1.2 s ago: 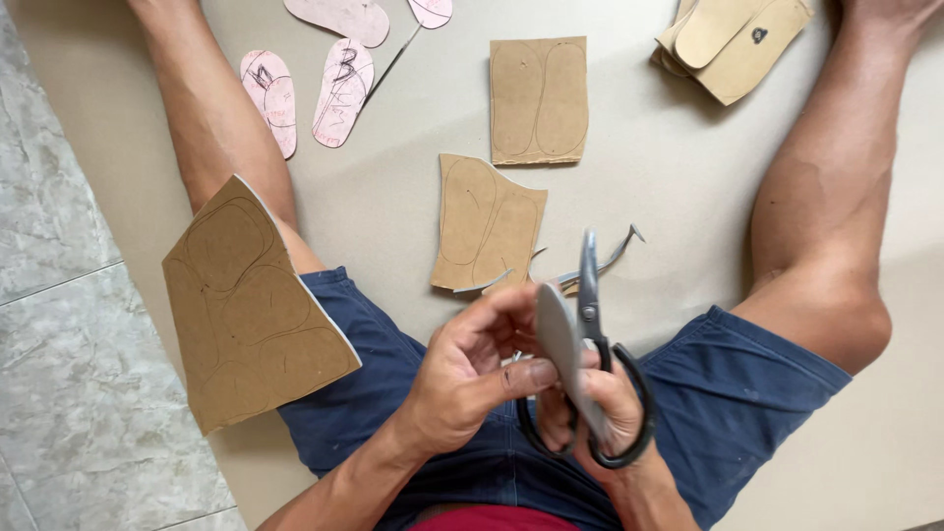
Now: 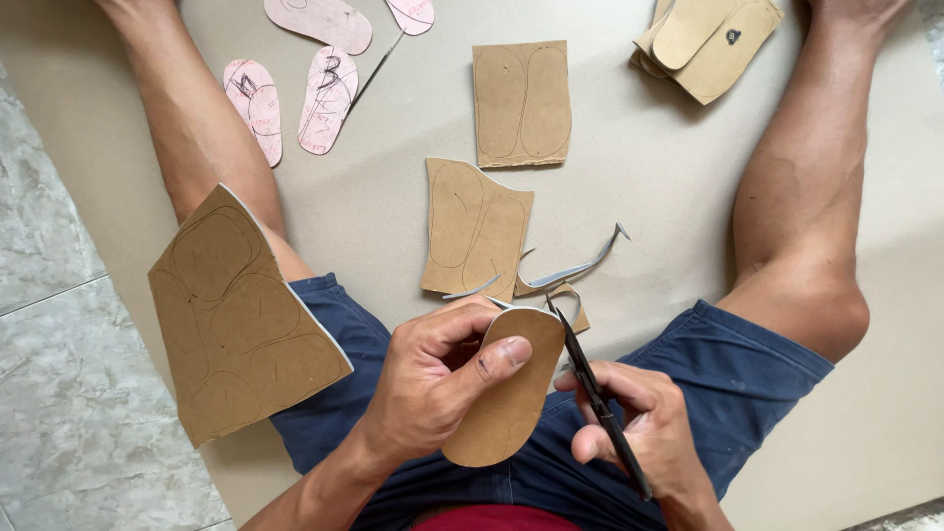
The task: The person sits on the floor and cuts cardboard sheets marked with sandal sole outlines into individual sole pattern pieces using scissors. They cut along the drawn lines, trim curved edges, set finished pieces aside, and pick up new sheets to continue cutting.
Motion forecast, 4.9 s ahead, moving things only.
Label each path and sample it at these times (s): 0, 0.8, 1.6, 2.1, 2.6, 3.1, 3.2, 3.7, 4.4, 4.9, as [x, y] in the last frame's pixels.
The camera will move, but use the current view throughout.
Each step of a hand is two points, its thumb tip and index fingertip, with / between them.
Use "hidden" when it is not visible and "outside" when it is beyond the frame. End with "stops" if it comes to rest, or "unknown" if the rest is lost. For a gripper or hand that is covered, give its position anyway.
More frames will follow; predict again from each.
black-handled scissors: [590, 386] [618, 357] [598, 332] [594, 322] [572, 347] [593, 374] [610, 380] [613, 348] [679, 321] [656, 180]
cut-out cardboard sole piece: [504, 386] [523, 355] [528, 305] [528, 296] [513, 340] [503, 370] [503, 370] [517, 365] [630, 269] [768, 41]
left hand: [520, 349]/[529, 344] [521, 328]/[532, 315] [524, 322]/[535, 298] [523, 300]/[535, 272] [518, 305]/[525, 297] [512, 343]/[517, 337] [511, 345]/[515, 341] [523, 344]/[530, 334] [519, 292]/[522, 254] [454, 262]/[453, 241]
right hand: [576, 454]/[569, 389] [597, 408]/[586, 378] [585, 346]/[537, 342] [543, 344]/[542, 326] [570, 373]/[547, 375] [570, 436]/[571, 373] [589, 440]/[592, 383] [564, 394]/[623, 321] [625, 327]/[619, 325] [626, 179]/[627, 194]

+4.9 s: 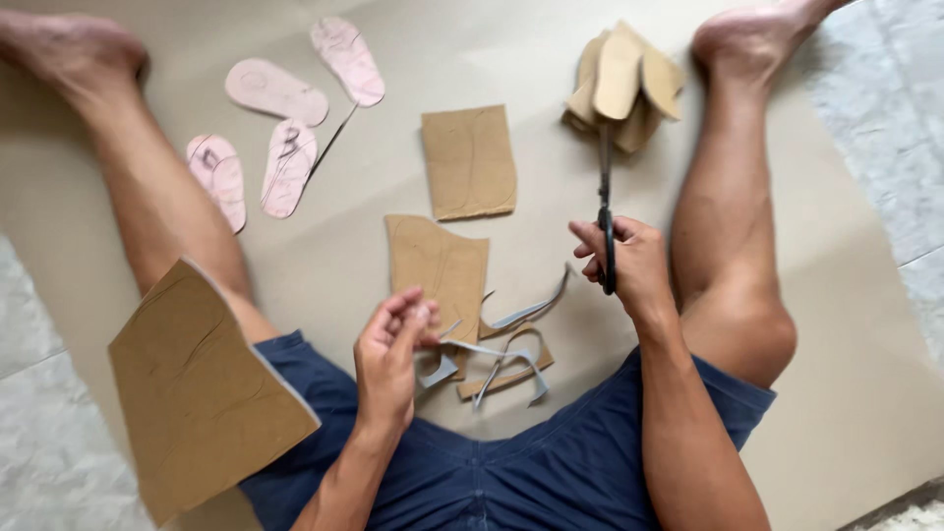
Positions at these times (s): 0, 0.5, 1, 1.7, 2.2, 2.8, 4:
black-handled scissors: [605, 218] [500, 278] [487, 178] [629, 162] [575, 287] [531, 380] [539, 421]
traced cardboard sheet with curved edge: [438, 273] [425, 294] [338, 261] [471, 252] [464, 309] [308, 346] [317, 370]
rectangular traced cardboard sheet: [469, 162] [469, 162] [464, 162] [641, 72] stops
left hand: [423, 309]/[422, 288] [411, 283]/[410, 272] [338, 308]/[318, 292] [417, 260]/[422, 239] [433, 306]/[454, 284] [380, 354]/[379, 319] [382, 391]/[390, 366]
right hand: [577, 219]/[580, 233] [484, 295]/[508, 300] [479, 188]/[507, 167] [601, 180]/[604, 187] [542, 323]/[552, 323] [532, 434]/[495, 377] [523, 483]/[531, 445]

